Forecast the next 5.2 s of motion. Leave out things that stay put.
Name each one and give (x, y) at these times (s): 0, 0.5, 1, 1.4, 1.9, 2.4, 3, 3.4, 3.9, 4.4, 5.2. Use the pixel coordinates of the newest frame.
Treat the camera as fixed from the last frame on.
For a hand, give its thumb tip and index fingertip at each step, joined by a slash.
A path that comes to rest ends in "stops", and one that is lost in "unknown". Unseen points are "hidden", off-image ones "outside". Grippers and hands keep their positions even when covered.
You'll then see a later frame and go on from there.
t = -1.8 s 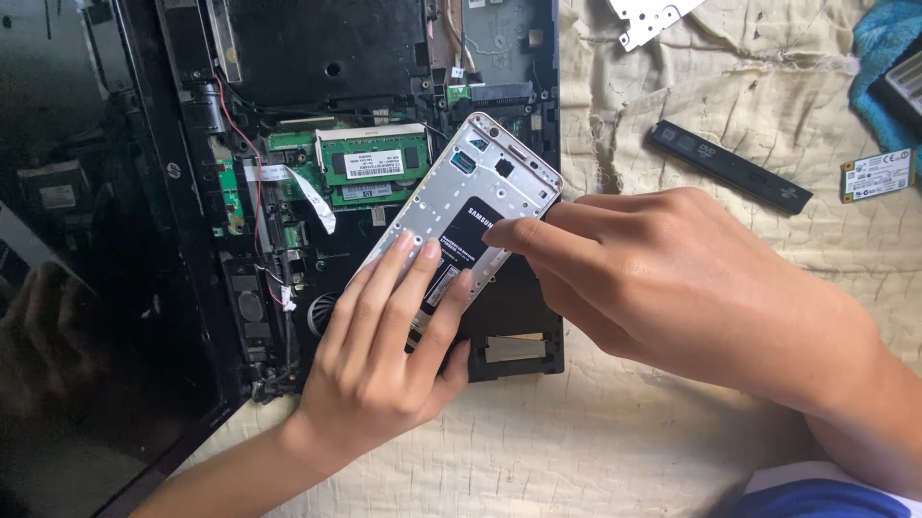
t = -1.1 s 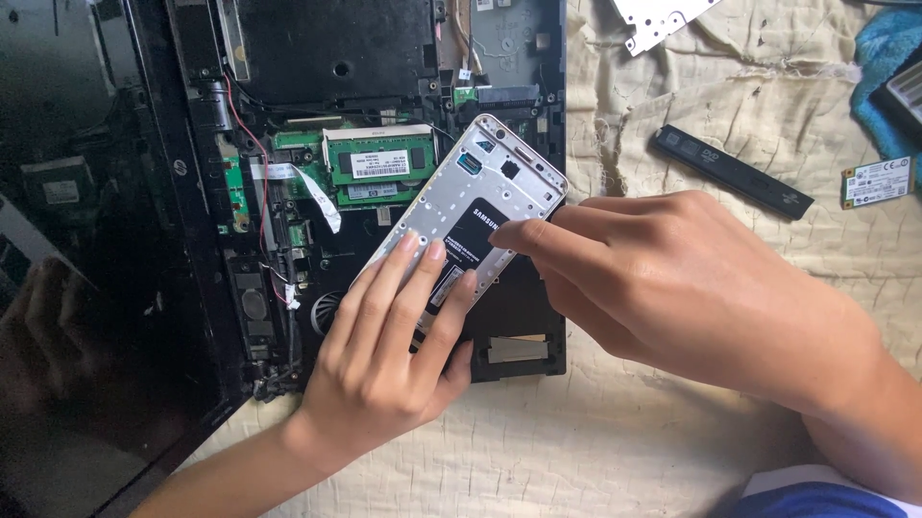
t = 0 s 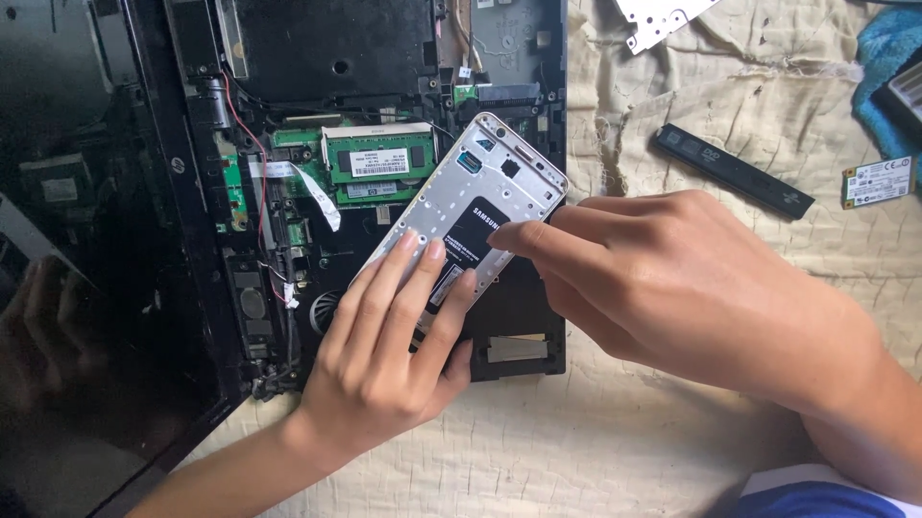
right hand: (565, 270)/(515, 229) (562, 270)/(513, 230) (564, 272)/(515, 232) (563, 272)/(514, 231) (556, 266)/(510, 228) (539, 237)/(543, 225) (540, 268)/(484, 211) (560, 267)/(477, 212) (569, 271)/(488, 220) (555, 268)/(486, 220) (549, 261)/(507, 216)

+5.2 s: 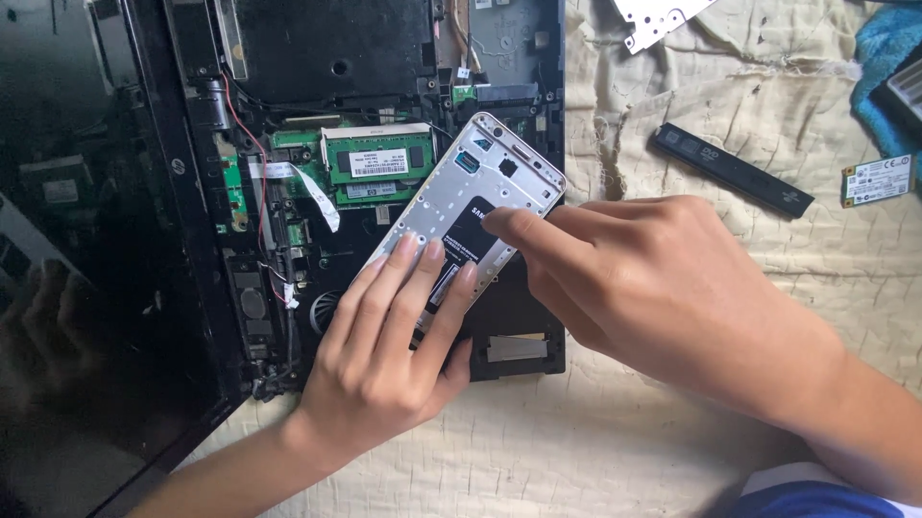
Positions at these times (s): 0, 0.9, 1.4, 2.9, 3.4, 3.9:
silver Samsung phone with back cover off: (470, 230) (468, 232) (469, 233) (461, 234) (449, 233) (470, 226)
left hand: (460, 330)/(468, 266) (459, 330)/(465, 265) (460, 332)/(467, 270) (455, 330)/(476, 268) (450, 328)/(465, 269) (461, 319)/(496, 262)
right hand: (547, 257)/(504, 213) (547, 263)/(500, 209) (557, 284)/(536, 256) (598, 219)/(575, 176) unknown

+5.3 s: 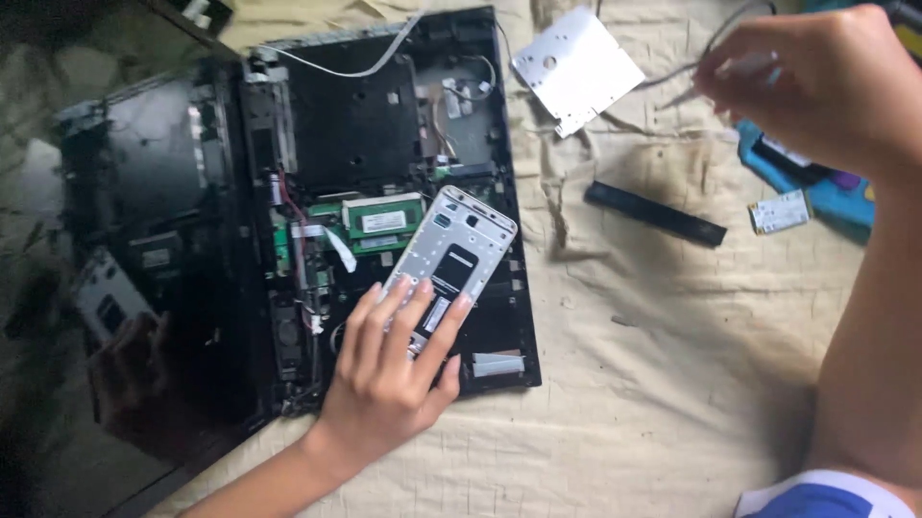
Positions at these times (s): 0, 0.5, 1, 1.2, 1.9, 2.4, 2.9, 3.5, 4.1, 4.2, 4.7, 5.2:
silver Samsung phone with back cover off: (447, 270) (450, 281) (449, 282) (448, 280) (446, 291) stops
small white screwdriver: (735, 70) (724, 77) (736, 83) (662, 133) (554, 238) (476, 313) (465, 325) stops
left hand: (452, 357)/(460, 296) (453, 364)/(461, 306) (454, 368)/(462, 310) (455, 371)/(458, 309) (429, 351)/(406, 331) (429, 356)/(409, 327) (431, 356)/(414, 316) (424, 358)/(423, 344) (425, 357)/(425, 344) (423, 358)/(424, 345) (429, 366)/(428, 348) (420, 362)/(416, 344)
right hand: (713, 83)/(710, 79) (713, 75)/(710, 70) (733, 80)/(734, 85) (643, 149)/(639, 128) (471, 337)/(471, 339) (488, 328)/(474, 313) (480, 336)/(467, 332) (469, 351)/(464, 343) (478, 350)/(462, 339) (477, 351)/(465, 342) (484, 355)/(458, 339) (467, 343)/(438, 337)

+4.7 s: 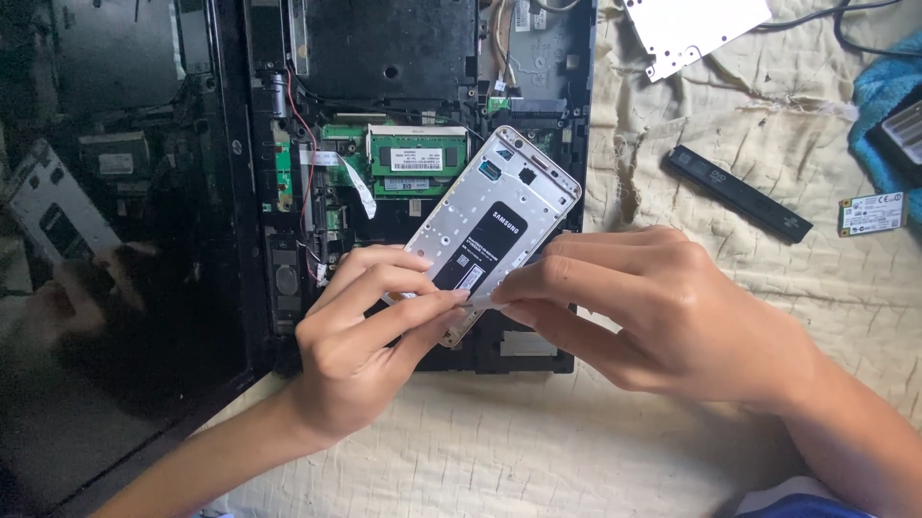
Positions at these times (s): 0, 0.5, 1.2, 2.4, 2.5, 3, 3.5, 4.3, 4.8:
small white screwdriver: (516, 294) (515, 286) (509, 278) (507, 278) (507, 279) (509, 280) (507, 282) (509, 277) (523, 269)
left hand: (456, 319)/(460, 300) (446, 313)/(447, 293) (437, 314)/(437, 290) (438, 317)/(439, 293) (438, 316)/(438, 292) (439, 319)/(442, 296) (442, 320)/(445, 297) (454, 323)/(437, 280) (458, 325)/(441, 277)
right hand: (534, 319)/(509, 297) (519, 303)/(482, 292) (519, 292)/(482, 275) (506, 285)/(466, 277) (504, 285)/(464, 276) (500, 292)/(461, 286) (496, 294)/(458, 291) (501, 287)/(464, 280) (519, 284)/(484, 269)

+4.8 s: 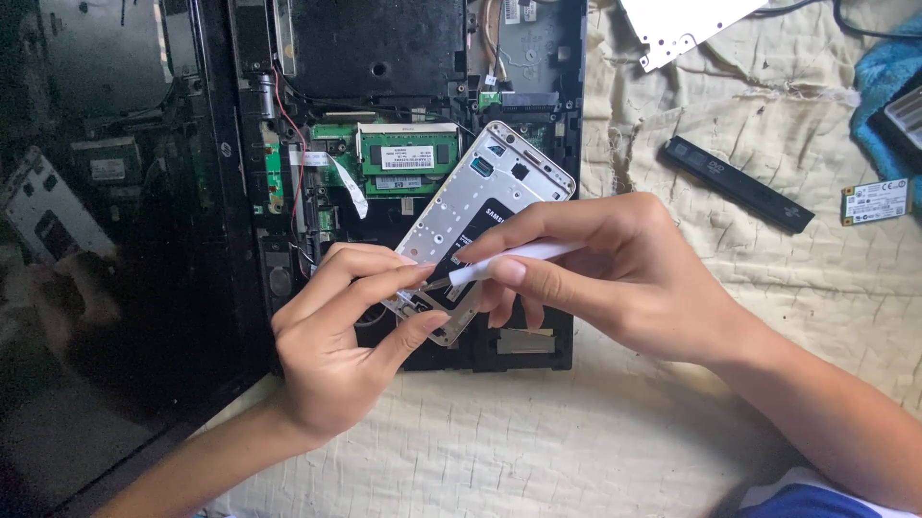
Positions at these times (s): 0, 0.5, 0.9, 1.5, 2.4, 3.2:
small white screwdriver: (509, 260) (533, 253) (540, 253) (586, 243) (609, 240) (657, 214)
right hand: (504, 276)/(469, 261) (521, 278)/(491, 256) (529, 280)/(505, 255) (560, 278)/(555, 250) (584, 274)/(586, 245) (608, 250)/(615, 217)

